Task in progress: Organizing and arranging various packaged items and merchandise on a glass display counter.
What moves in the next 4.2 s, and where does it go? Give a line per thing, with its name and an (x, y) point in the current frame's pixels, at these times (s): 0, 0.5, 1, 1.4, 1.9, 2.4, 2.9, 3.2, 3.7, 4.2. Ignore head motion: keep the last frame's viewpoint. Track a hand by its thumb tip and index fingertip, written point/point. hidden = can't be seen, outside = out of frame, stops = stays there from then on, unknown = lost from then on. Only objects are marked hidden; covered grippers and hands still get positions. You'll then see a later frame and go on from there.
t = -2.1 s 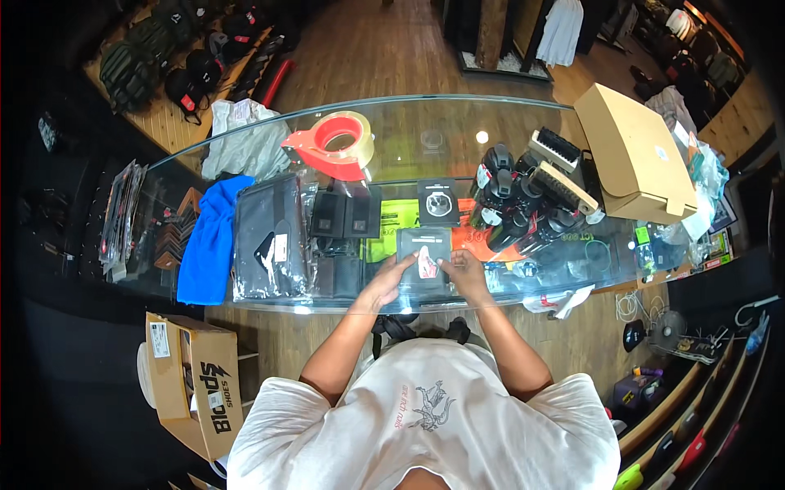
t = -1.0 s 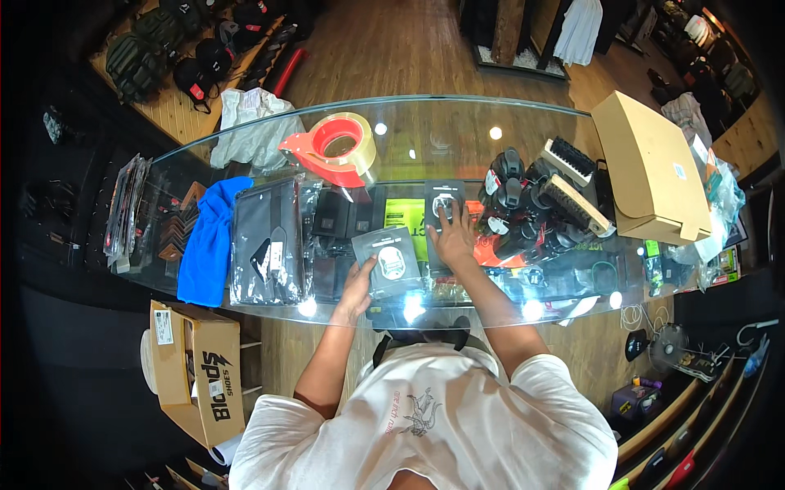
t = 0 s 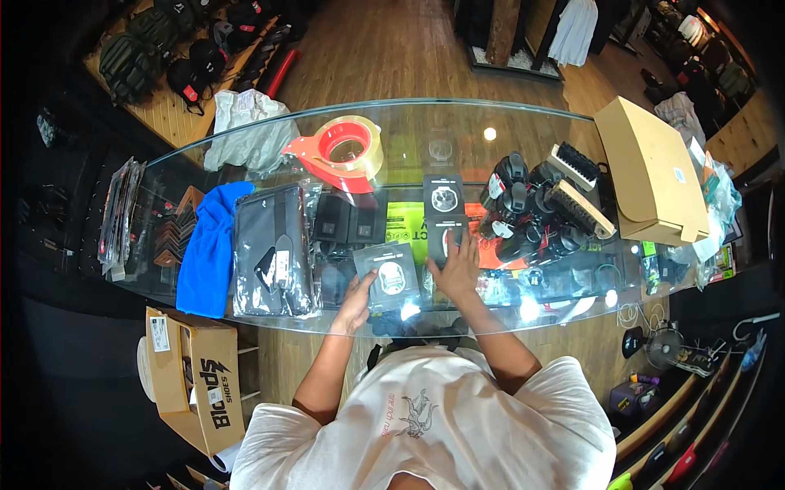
black packet with red sneaker design: (449, 240) (447, 228) (447, 220) stops
black packet with white and green badge: (390, 276) (401, 275) (398, 281) (396, 284) (398, 287) (423, 276) (452, 248) (449, 247) (449, 240) (447, 232)
left hand: (375, 271)/(380, 267) (385, 268)/(391, 265) (382, 273)/(387, 269) (382, 276)/(387, 270) (382, 278)/(386, 274) (402, 263)/(412, 262) (378, 258)/(382, 255) (381, 264)/(387, 262) (385, 266)/(389, 264) (381, 271)/(386, 268)
right hand: (431, 257)/(451, 229) (427, 249)/(446, 222) (426, 232)/(447, 207) (426, 235)/(447, 210) (421, 234)/(445, 207) (435, 270)/(439, 264) (463, 247)/(471, 236) (441, 280)/(449, 253) (433, 269)/(447, 246) (429, 261)/(444, 238)

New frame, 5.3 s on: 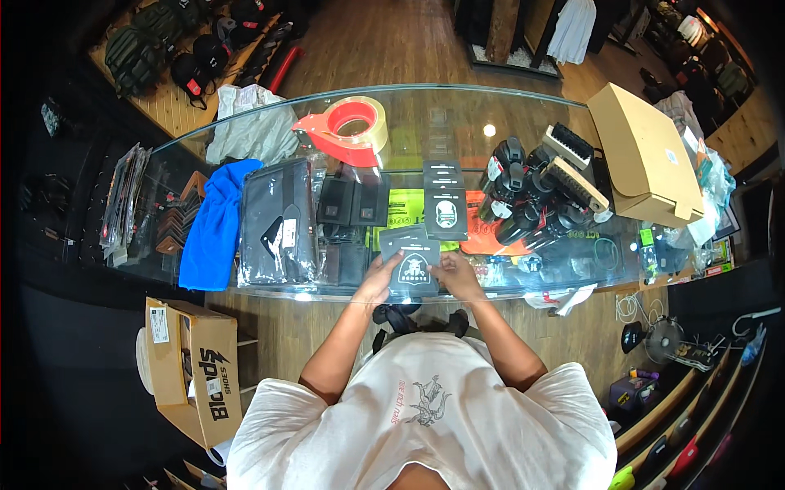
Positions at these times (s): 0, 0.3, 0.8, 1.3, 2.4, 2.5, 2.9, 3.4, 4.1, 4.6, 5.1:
black packet with arched shield logo: (413, 266) (451, 255) (450, 243) (450, 235) (453, 219) stops
black packet with blue diamond logo: hidden (397, 262) (391, 266) (392, 266) (431, 263) (438, 259) (443, 254) (445, 250) (446, 245) (446, 242) (448, 227)
black packet with green oblong design: hidden hidden hidden hidden (394, 262) (396, 262) (386, 260) (389, 263) (390, 265) (393, 261) (434, 264)
left hand: (401, 253)/(406, 251) (388, 253)/(394, 251) (383, 258)/(388, 256) (384, 258)/(387, 256) (395, 254)/(403, 253) (385, 252)/(391, 250) (372, 253)/(377, 252) (376, 255)/(380, 255) (377, 257)/(380, 256) (382, 254)/(385, 252) (388, 253)/(393, 251)
right hand: (430, 266)/(436, 254) (458, 253)/(459, 247) (437, 273)/(447, 247) (435, 264)/(445, 241) (444, 262)/(448, 260) (452, 258)/(457, 254) (443, 270)/(454, 248) (440, 277)/(445, 254) (439, 270)/(445, 248) (439, 267)/(447, 246) (447, 269)/(450, 263)

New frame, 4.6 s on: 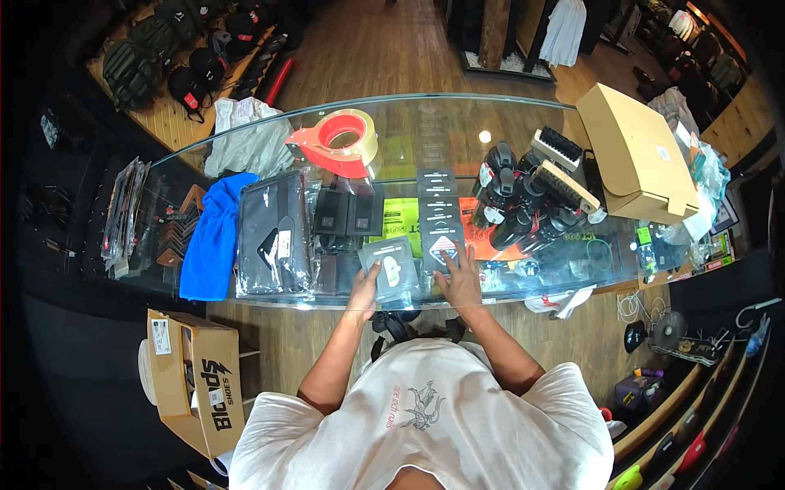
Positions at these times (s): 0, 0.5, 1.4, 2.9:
black packet with green oblong design: (390, 269) (432, 271) (443, 263) (449, 255)
black packet with white panda design: hidden (394, 268) (390, 273) (417, 254)
left hand: (379, 263)/(383, 261) (385, 261)/(391, 260) (380, 266)/(385, 266) (410, 245)/(415, 245)
right hand: (436, 274)/(443, 253) (444, 276)/(447, 270) (432, 290)/(447, 261) (443, 270)/(458, 244)

